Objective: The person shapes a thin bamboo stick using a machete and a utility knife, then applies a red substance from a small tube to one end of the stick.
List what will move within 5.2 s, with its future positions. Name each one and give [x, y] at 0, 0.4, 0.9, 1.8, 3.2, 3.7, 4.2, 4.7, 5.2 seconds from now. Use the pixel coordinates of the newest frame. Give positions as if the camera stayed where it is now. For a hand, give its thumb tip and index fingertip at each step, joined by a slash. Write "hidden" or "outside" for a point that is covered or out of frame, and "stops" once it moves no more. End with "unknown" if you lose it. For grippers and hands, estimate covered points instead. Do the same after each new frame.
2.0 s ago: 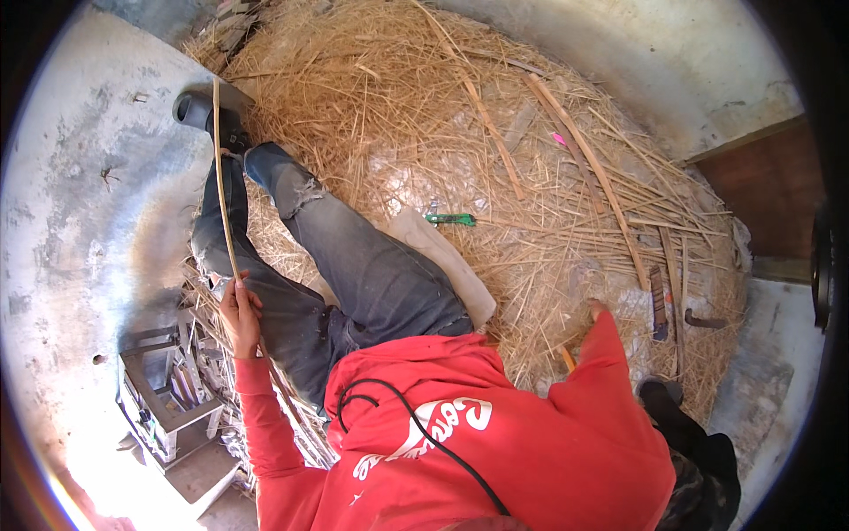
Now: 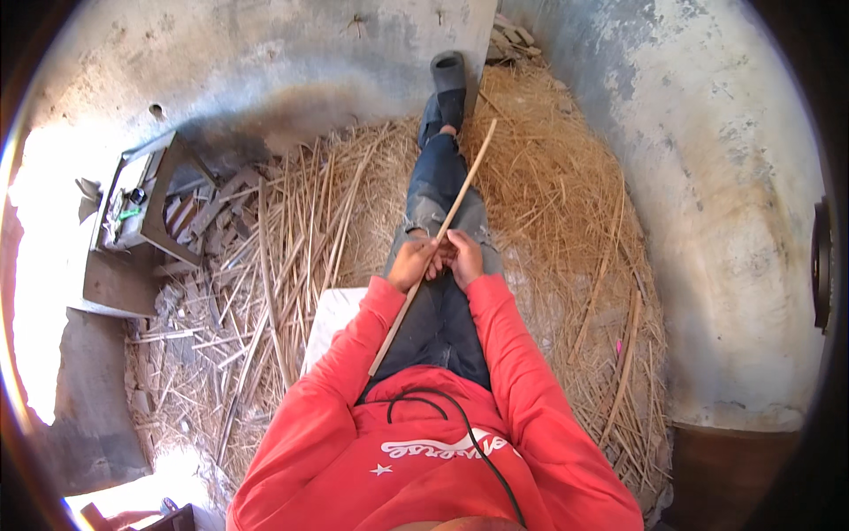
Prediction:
thin bamboo stick: [436, 242] [436, 261] [448, 257] [456, 236] [477, 241] stops
left hand: [436, 247]/[443, 262] [439, 246]/[446, 264] [446, 258]/[454, 261] [417, 241]/[425, 232] [341, 258]/[340, 251] [398, 254]/[395, 242] [419, 326]/[495, 339] [366, 462]/outside [402, 454]/[524, 520]
right hand: [456, 235]/[441, 241] [453, 240]/[443, 244] [479, 234]/[473, 234] [471, 233]/[475, 237] [463, 237]/[471, 232] [462, 241]/[468, 237] stops

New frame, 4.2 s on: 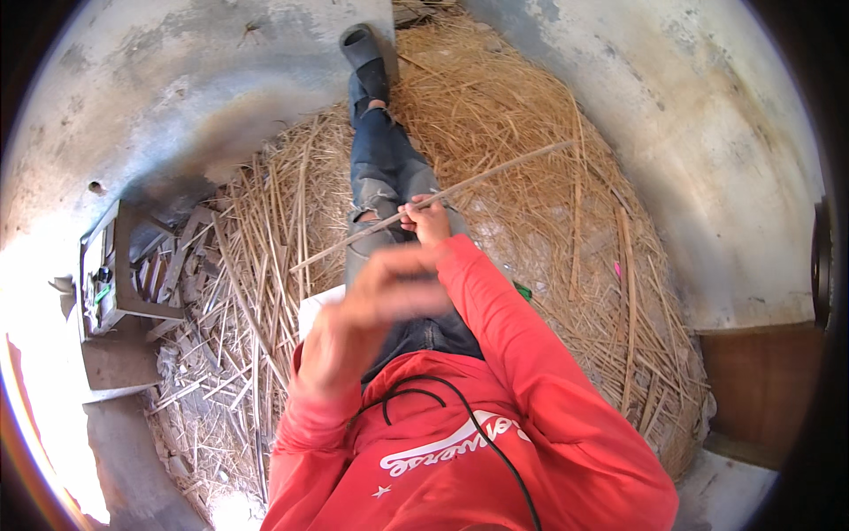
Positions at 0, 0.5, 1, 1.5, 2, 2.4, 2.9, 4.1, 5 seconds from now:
thin bamboo stick: [432, 199] [434, 198] [433, 201] [432, 200] [429, 202] [428, 202] [429, 201] [494, 158] [410, 71]
left hand: [330, 327]/[442, 311] [291, 501]/outside [327, 488]/outside [369, 460]/[509, 468] [376, 521]/[489, 521] [340, 516]/outside outside [391, 256]/[386, 244] [340, 181]/[349, 179]
right hand: [408, 206]/[415, 199] [407, 206]/[413, 200] [410, 206]/[416, 200] [409, 205]/[415, 200] [411, 205]/[417, 200] [409, 205]/[416, 200] [409, 206]/[416, 199] [480, 247]/[493, 230] [554, 486]/[559, 492]

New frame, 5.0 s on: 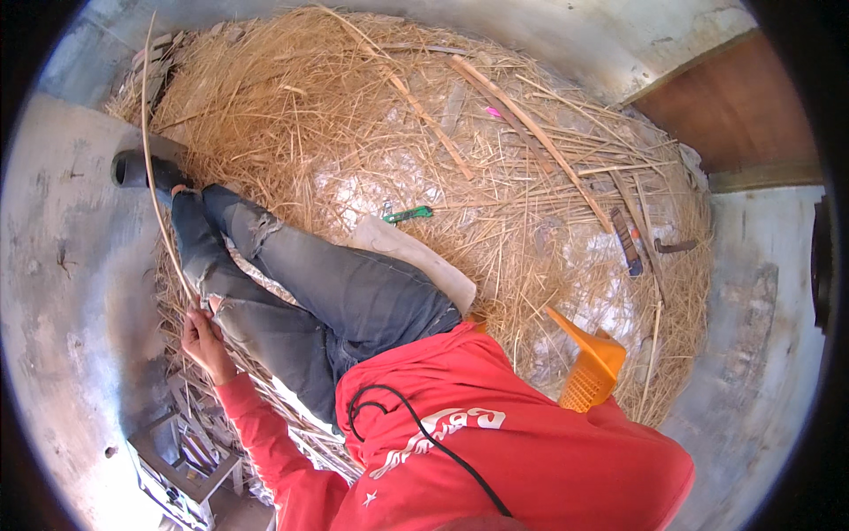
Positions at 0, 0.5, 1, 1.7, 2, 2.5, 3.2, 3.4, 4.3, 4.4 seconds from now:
thin bamboo stick: [150, 179] [144, 212] [167, 228] [200, 220] [188, 240] [182, 239] [186, 244] [187, 244] [169, 246] [162, 246]
machete with curved wooden handle: hidden hidden hidden hidden hidden hidden [458, 502] [458, 502] [375, 480] [342, 494]
left hand: [192, 309]/[198, 296] [203, 333]/[211, 324] [228, 333]/[223, 322] [287, 416]/[285, 414] [345, 431]/[347, 433] [413, 455]/[420, 459] [410, 469]/[398, 486] [404, 478]/[393, 499] [369, 460]/[363, 463] [343, 486]/[340, 490]
right hand: [599, 335]/[609, 335] [604, 267]/[610, 257] [287, 229]/[283, 219] [197, 233]/[203, 233] [187, 253]/[193, 251] [181, 254]/[190, 250] [185, 259]/[194, 253] [184, 258]/[194, 253] [173, 266]/[181, 263] [167, 267]/[174, 263]

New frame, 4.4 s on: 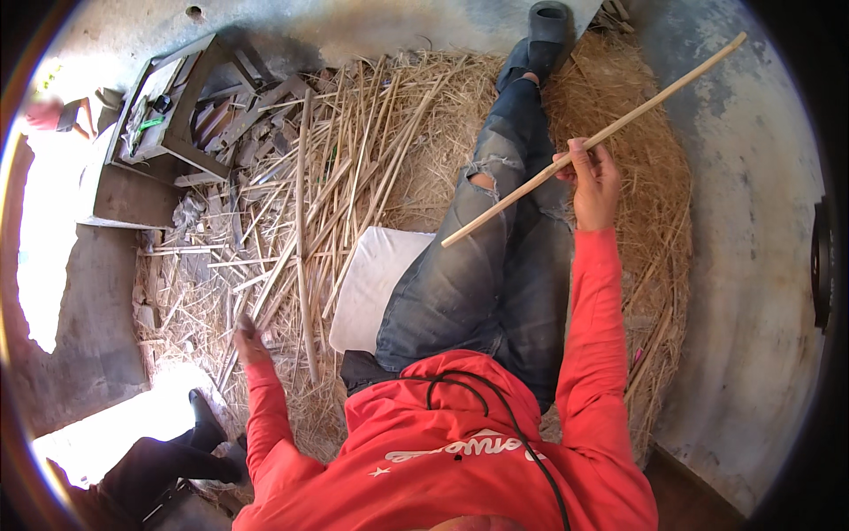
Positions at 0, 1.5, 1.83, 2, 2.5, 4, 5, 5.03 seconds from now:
thin bamboo stick: [597, 138] [597, 76] outside [242, 18] outside outside [551, 2] [552, 1]
machete with curved wooden handle: [248, 332] [660, 206] [662, 201] [665, 223] [661, 184] [541, 157] [662, 108] [674, 110]
left hand: [256, 329]/[250, 326] outside unknown
right hand: [577, 141]/[568, 142] [589, 196]/[566, 166] [636, 190]/[671, 164] [641, 225]/[682, 197] [621, 197]/[628, 181] [531, 195]/[539, 179] [642, 140]/[621, 126] [646, 141]/[625, 124]

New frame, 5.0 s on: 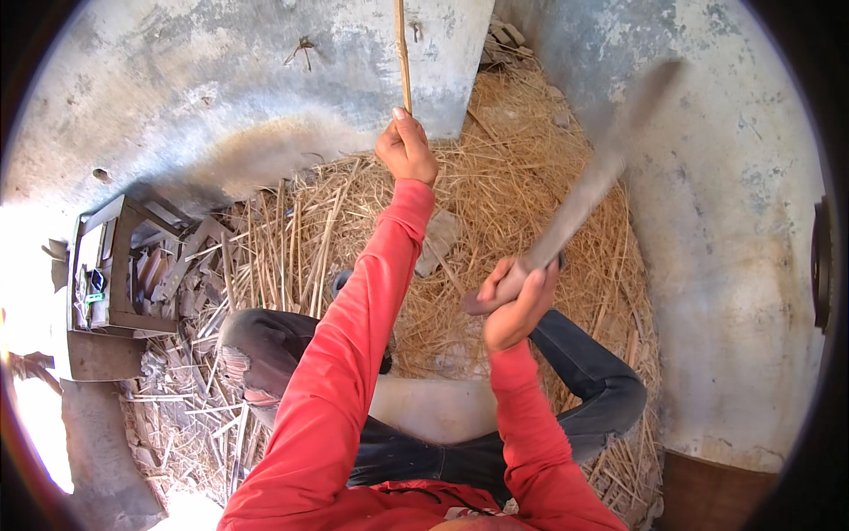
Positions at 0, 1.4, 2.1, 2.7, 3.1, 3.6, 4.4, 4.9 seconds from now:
thin bamboo stick: [409, 106] [384, 114] [403, 119] [408, 199] [320, 148] [288, 198] [310, 294] [441, 298]
machete with curved wooden handle: [577, 206] [460, 303] [510, 269] [476, 294] [530, 254] [689, 281] [650, 365] [622, 473]
left hand: [393, 109]/[417, 141] [372, 116]/[399, 143] [386, 112]/[404, 151] [401, 163]/[404, 195] [273, 128]/[319, 154] [117, 227]/[157, 223] [133, 361]/[150, 376] [417, 474]/[421, 442]
right hand: [543, 263]/[517, 245] [454, 324]/[456, 311] [506, 304]/[503, 293] [475, 329]/[477, 321] [525, 301]/[530, 285] [672, 347]/[693, 325] [645, 371]/[656, 363] [603, 234]/[577, 224]

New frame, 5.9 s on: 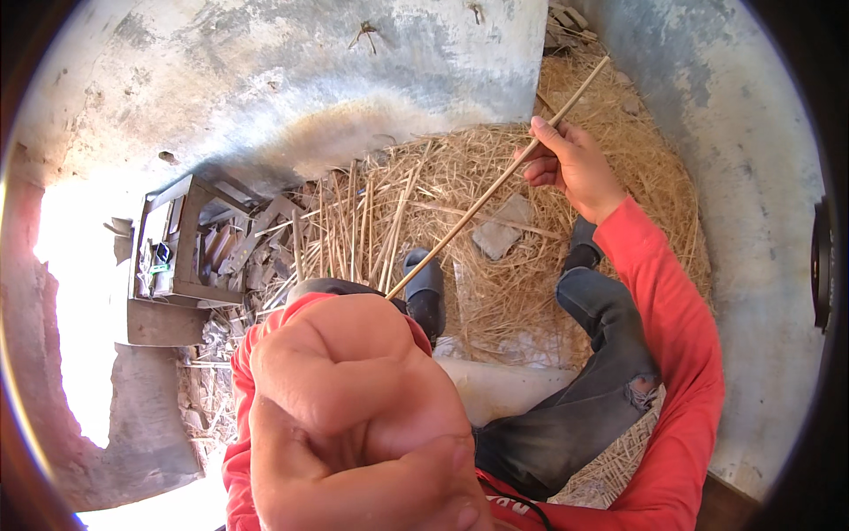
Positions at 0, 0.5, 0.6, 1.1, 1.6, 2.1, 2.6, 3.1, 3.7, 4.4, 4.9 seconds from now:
thin bamboo stick: [478, 207] [484, 213] [485, 212] [514, 186] [491, 210] [492, 210] [494, 210] [494, 210] [493, 210] [567, 255] [553, 262]
left hand: outside/[423, 520] [470, 529]/[455, 506] outside/[459, 510] [502, 207]/[493, 197] [474, 177]/[464, 167] [444, 159]/[470, 154] [488, 173]/[450, 180] [488, 255]/[452, 200] [467, 167]/[463, 151] [490, 172]/[490, 184] [511, 230]/[500, 223]
right hand: [539, 118]/[532, 139] [552, 121]/[546, 138] [552, 121]/[547, 139] [552, 125]/[546, 144] [547, 135]/[539, 155] [548, 138]/[540, 156] [549, 138]/[541, 157] [548, 139]/[540, 158] [548, 138]/[541, 158] [634, 168]/[597, 157] [527, 244]/[531, 229]

